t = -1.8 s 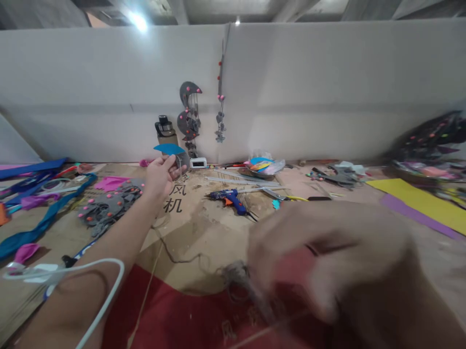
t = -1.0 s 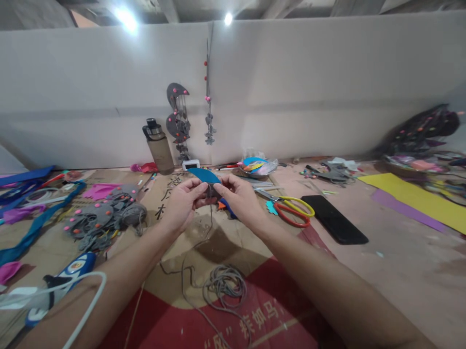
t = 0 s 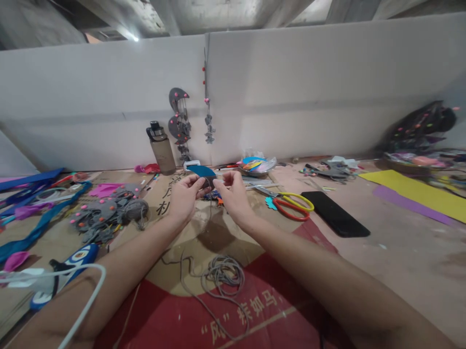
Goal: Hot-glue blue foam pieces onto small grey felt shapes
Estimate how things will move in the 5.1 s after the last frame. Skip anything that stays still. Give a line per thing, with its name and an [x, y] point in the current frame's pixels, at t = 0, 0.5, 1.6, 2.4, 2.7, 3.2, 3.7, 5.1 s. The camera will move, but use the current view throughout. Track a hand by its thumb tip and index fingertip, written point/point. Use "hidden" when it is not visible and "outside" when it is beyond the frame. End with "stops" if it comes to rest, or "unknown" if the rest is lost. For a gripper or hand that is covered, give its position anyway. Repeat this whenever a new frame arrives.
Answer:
grey felt shape with blue foam piece: [203, 175] [207, 179] [209, 182] [209, 181] [209, 182] [189, 176] [180, 176] [186, 180]
blue hot glue gun: [217, 197] [217, 197] [217, 197] [217, 197] [217, 197] [217, 197] [217, 196] [207, 152]
left hand: [208, 179]/[206, 179] [207, 183]/[207, 180] [210, 187]/[209, 186] [209, 185]/[208, 185] [209, 186]/[209, 185] [189, 177]/[186, 178] [179, 177]/[176, 178] [187, 181]/[185, 182]
right hand: [216, 180]/[222, 177] [209, 191]/[213, 186] [214, 189]/[214, 191] [216, 187]/[215, 190] [217, 185]/[216, 188] [200, 206]/[198, 209] [221, 199]/[226, 197] [204, 164]/[204, 155]

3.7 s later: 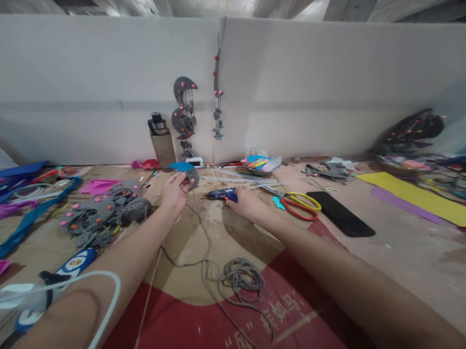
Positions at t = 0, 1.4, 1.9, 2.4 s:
grey felt shape with blue foam piece: [186, 173] [193, 177] [197, 177] [200, 179]
blue hot glue gun: [227, 195] [229, 147] [227, 169] [226, 185]
left hand: [186, 173]/[183, 174] [194, 178]/[192, 179] [199, 180]/[197, 182] [202, 180]/[200, 183]
right hand: [230, 198]/[234, 196] [221, 160]/[220, 151] unknown

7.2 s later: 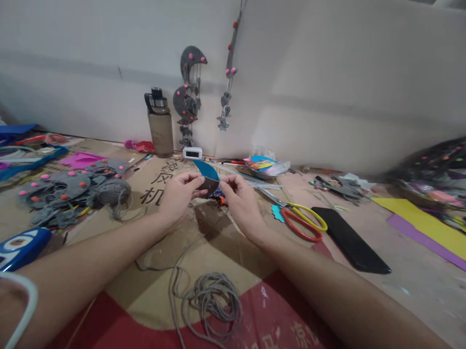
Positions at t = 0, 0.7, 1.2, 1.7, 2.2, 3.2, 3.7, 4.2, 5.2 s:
grey felt shape with blue foam piece: [208, 176] [209, 182] [209, 183] [212, 183] [209, 185] [210, 183] [208, 184] [213, 182] [218, 181]
left hand: [206, 178]/[205, 179] [207, 182]/[205, 183] [207, 184]/[205, 183] [209, 185]/[209, 184] [207, 184]/[207, 184] [207, 183]/[210, 183] [212, 187]/[213, 188] [217, 190]/[212, 189] [214, 186]/[213, 185]

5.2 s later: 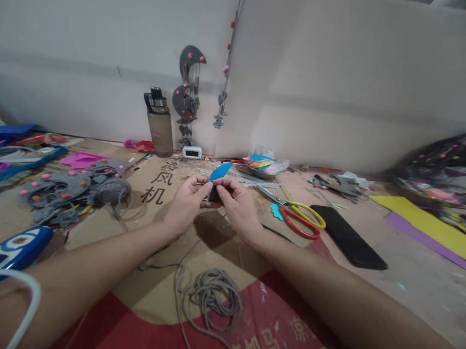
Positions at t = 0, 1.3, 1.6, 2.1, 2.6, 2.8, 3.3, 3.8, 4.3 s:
grey felt shape with blue foam piece: [218, 179] [190, 164] [188, 163] [194, 172] [197, 174] [197, 174] [198, 173] [196, 172] [195, 170]
blue hot glue gun: hidden [224, 190] [249, 171] [229, 175] [221, 181] stops
left hand: [213, 184]/[212, 183] [184, 168]/[183, 169] [183, 167]/[182, 168] [192, 171]/[191, 172] [197, 173]/[195, 176] [197, 173]/[196, 176] [196, 174]/[195, 176] [194, 172]/[193, 175] [191, 170]/[190, 174]
right hand: [219, 186]/[213, 183] [231, 200]/[233, 198] [241, 183]/[248, 176] [223, 189]/[223, 182] [219, 193]/[218, 180] [220, 193]/[218, 180] [220, 193]/[219, 178] [221, 193]/[221, 181] [222, 192]/[222, 180]

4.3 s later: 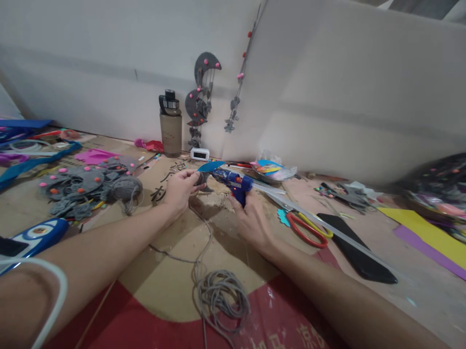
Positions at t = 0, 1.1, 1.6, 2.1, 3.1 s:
grey felt shape with blue foam piece: [205, 172] [205, 170] [212, 168] [214, 177] [215, 176]
blue hot glue gun: [237, 183] [236, 189] [248, 201] stops
right hand: [233, 194]/[232, 182] [237, 196]/[239, 198] [206, 184]/[216, 179] unknown

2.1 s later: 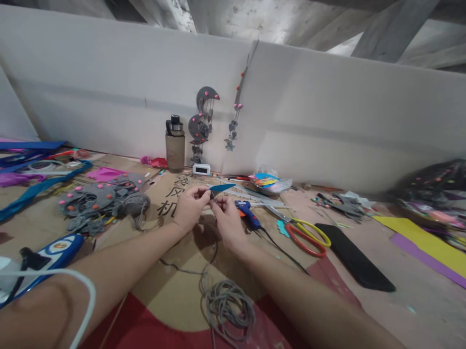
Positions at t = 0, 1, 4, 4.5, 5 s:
left hand: [212, 192]/[212, 192] [211, 190]/[210, 192] [211, 192]/[213, 192] [210, 191]/[210, 192] [221, 199]/[213, 198]

